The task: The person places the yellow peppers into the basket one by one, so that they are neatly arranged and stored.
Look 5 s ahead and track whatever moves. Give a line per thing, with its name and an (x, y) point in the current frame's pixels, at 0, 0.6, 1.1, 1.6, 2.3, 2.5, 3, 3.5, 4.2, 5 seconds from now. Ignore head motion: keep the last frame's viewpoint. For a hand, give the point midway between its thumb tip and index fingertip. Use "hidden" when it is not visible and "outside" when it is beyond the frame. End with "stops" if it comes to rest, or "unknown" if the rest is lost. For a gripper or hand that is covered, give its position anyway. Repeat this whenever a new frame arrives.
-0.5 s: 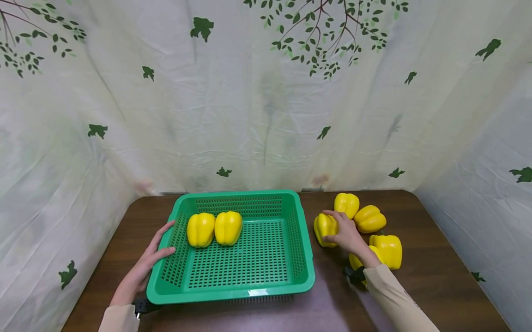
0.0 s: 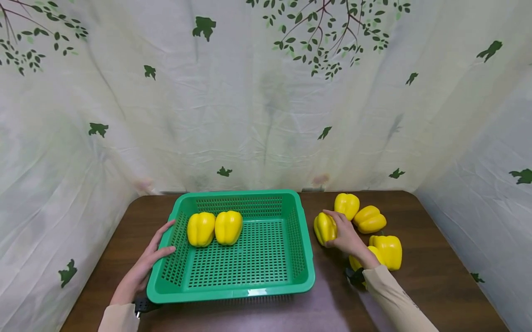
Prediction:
yellow bell pepper: (326, 229) (326, 222) (326, 214) (318, 209) (299, 208) (291, 208) (273, 207) (261, 210) (251, 215) (251, 221)
right hand: (318, 227) (318, 220) (317, 212) (309, 207) (290, 206) (283, 206) (266, 206) (254, 207) (244, 212) (243, 218)

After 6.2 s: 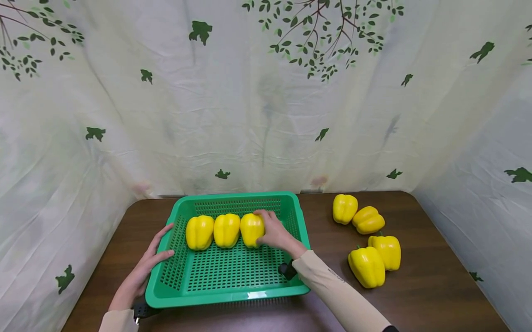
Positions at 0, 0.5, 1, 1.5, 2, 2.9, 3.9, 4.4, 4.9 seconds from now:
right hand: (247, 228) (248, 225) (254, 220) (264, 213) (276, 209) (305, 204) (332, 207) (337, 206) (336, 210)

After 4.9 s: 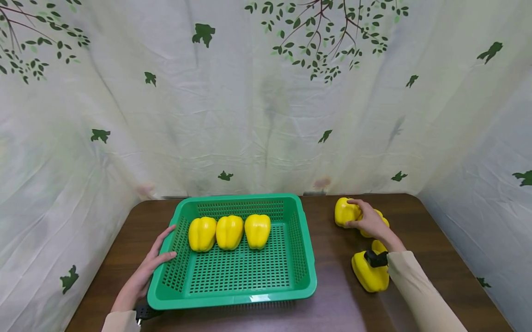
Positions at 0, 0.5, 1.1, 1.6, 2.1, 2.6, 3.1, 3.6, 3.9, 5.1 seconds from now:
yellow bell pepper: (347, 212) (344, 214) (339, 217) (332, 222) (332, 221) (332, 220) (332, 220) (331, 216) (329, 214) (319, 208)
right hand: (339, 212) (340, 212) (334, 215) (326, 219) (325, 218) (326, 218) (325, 218) (325, 215) (324, 213) (314, 206)

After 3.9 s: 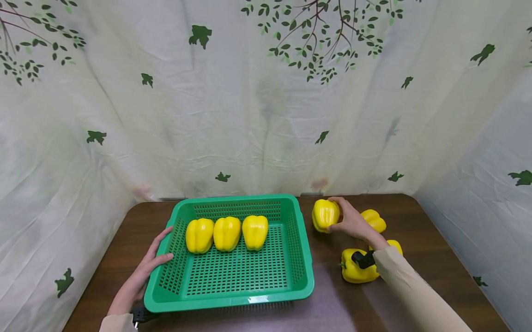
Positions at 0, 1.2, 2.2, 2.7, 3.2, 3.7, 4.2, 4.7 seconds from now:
yellow bell pepper: (326, 215) (316, 208) (280, 220) (262, 227) (248, 235) (232, 241) (221, 246) (209, 253)
right hand: (321, 214) (311, 207) (275, 217) (256, 225) (242, 232) (227, 238) (214, 243) (202, 250)

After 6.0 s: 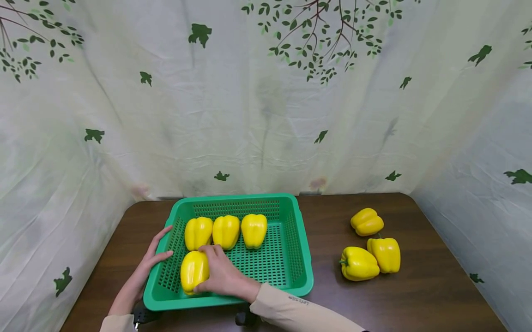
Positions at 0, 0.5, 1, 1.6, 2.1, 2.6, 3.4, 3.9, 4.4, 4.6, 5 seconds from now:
right hand: (189, 270) (187, 270) (190, 270) (203, 260) (210, 257) (227, 249) (265, 230) (291, 224) (310, 226) (321, 228) (335, 232)

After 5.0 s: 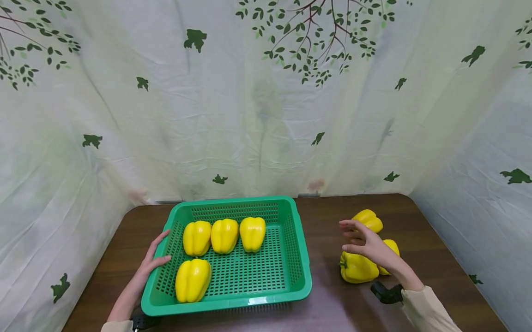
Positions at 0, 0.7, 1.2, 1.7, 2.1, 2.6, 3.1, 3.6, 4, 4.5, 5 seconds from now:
yellow bell pepper: (358, 267) (359, 265) (351, 259) (338, 252) (333, 248) (333, 250) (333, 249) (331, 248) (330, 247) (331, 240) (326, 231)
right hand: (333, 234) (341, 254) (334, 246) (325, 236) (325, 237) (324, 244) (324, 247) (323, 244) (321, 244) (322, 237) (318, 227)

